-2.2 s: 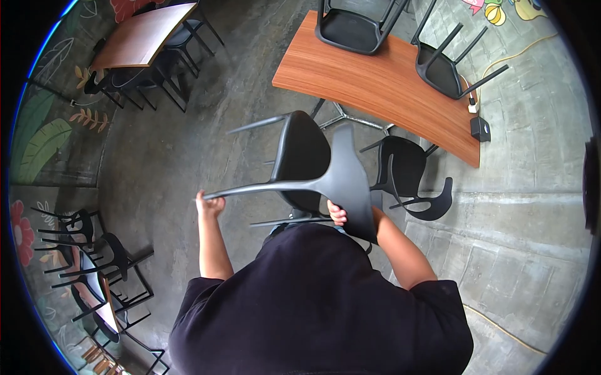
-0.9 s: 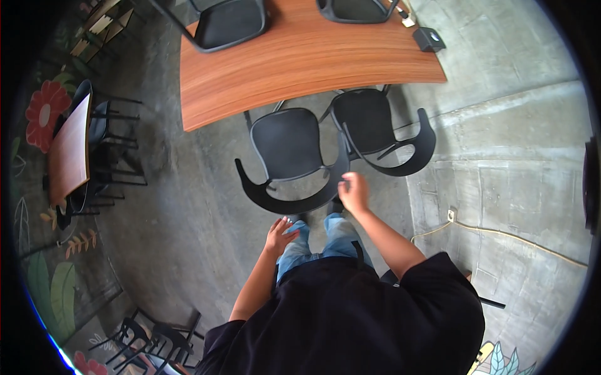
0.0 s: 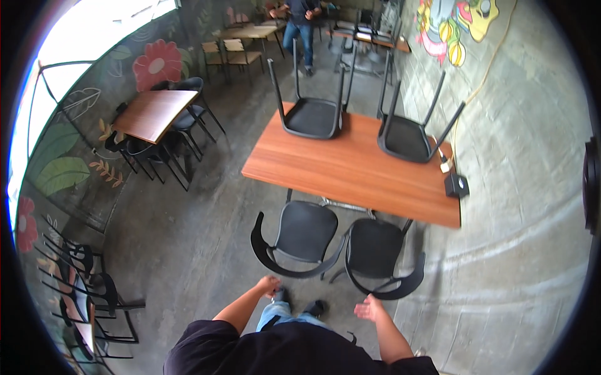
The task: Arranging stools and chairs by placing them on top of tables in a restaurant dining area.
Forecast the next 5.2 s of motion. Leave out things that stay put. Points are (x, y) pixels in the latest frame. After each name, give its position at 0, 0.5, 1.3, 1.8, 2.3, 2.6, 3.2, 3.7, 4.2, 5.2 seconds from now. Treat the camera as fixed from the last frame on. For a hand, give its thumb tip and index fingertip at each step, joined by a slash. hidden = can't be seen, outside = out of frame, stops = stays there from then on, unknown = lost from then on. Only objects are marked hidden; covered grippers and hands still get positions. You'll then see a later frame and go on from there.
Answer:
left hand: (280, 282)/(278, 283) (272, 297)/(274, 295) (179, 234)/(184, 235) (169, 212)/(174, 213) (170, 152)/(173, 153) (195, 134)/(199, 136) (218, 91)/(220, 94) (239, 71)/(241, 74) (277, 60)/(277, 62) (353, 56)/(352, 59)
right hand: (369, 296)/(364, 302) (344, 289)/(344, 291) (230, 243)/(231, 245) (227, 211)/(228, 214) (226, 145)/(227, 148) (225, 138)/(226, 142) (250, 109)/(250, 112) (274, 70)/(274, 73) (293, 73)/(292, 77) (363, 77)/(364, 83)

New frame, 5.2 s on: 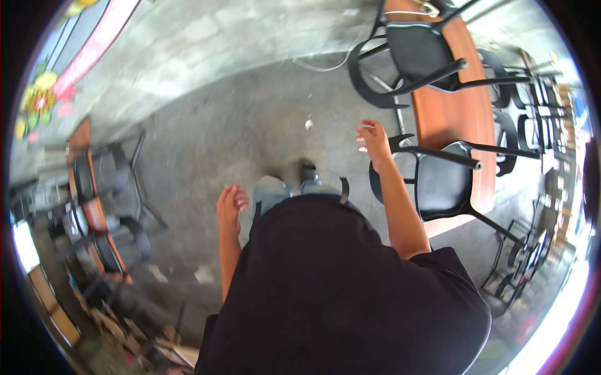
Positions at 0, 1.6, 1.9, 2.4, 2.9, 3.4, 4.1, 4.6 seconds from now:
black plastic chair: (421, 54) (400, 59) (359, 66) (325, 79) (305, 143) (299, 149) (316, 158) (339, 111)
left hand: (236, 188)/(240, 186) (329, 50)/(357, 47) (310, 16)/(326, 24) (296, 69)/(282, 63) (260, 41)/(246, 48) (307, 69)/(301, 71) (296, 105)/(314, 115) (310, 65)/(321, 68)
right hand: (360, 128)/(365, 124) (376, 5)/(368, 26) outside (274, 102)/(285, 117) (222, 230)/(228, 215) (229, 197)/(227, 183) (292, 119)/(276, 115) (251, 174)/(253, 183)

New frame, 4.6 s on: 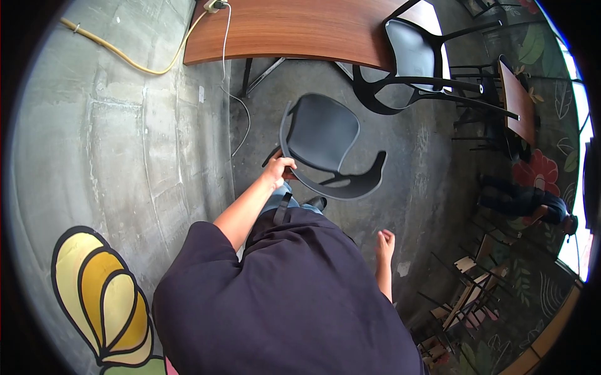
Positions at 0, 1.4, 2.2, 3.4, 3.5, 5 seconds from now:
black plastic chair: (322, 132) (279, 109) stops
black plastic chair: (413, 54) (413, 54) (419, 66) (420, 204) (420, 206) (380, 139)
left hand: (292, 164)/(294, 152) (248, 166)/(248, 169) (272, 173)/(273, 176) (358, 227)/(354, 218) (362, 230)/(359, 220) (286, 241)/(288, 246)
right hand: (379, 232)/(383, 230) (429, 111)/(436, 101) (438, 85)/(432, 97) (476, 266)/(468, 271) (469, 265)/(462, 268) (415, 190)/(415, 192)

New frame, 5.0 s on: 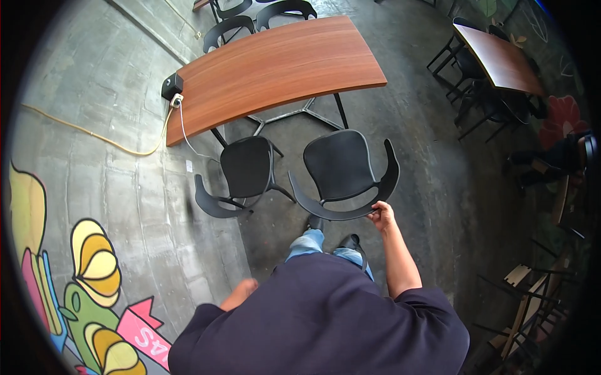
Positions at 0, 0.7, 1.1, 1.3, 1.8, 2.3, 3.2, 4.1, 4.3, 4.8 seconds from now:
black plastic chair: (339, 165) (323, 142) (329, 147) stops
left hand: (256, 275)/(258, 279) (256, 223)/(257, 225) (313, 200)/(316, 201) (347, 206)/(350, 207) (374, 299)/(375, 298) (369, 366)/(368, 365) (394, 374)/(393, 370) outside outside outside
right hand: (376, 203)/(377, 206) (350, 182)/(359, 181) (359, 256)/(360, 254) (369, 283)/(371, 280) (346, 345)/(349, 343) outside outside outside outside outside

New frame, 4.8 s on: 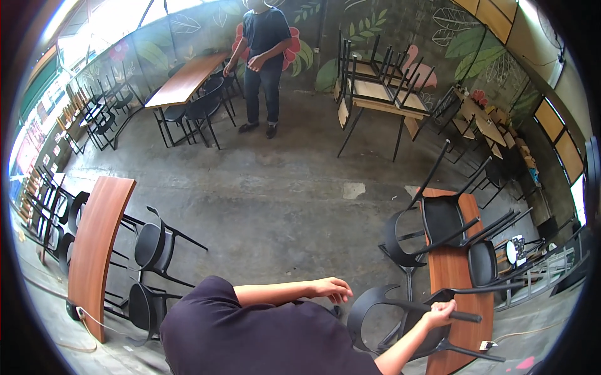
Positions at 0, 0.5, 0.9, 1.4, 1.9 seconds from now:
black plastic chair: (424, 325) (341, 317) (350, 307) (358, 300) (379, 319)
left hand: (348, 294)/(349, 297) (297, 249)/(292, 244) (299, 285)/(302, 283) (353, 331)/(354, 322) (359, 314)/(358, 314)
right hand: (454, 301)/(445, 309) (429, 366)/(412, 372) (391, 373)/(385, 372) (372, 319)/(368, 320) (363, 367)/(366, 362)

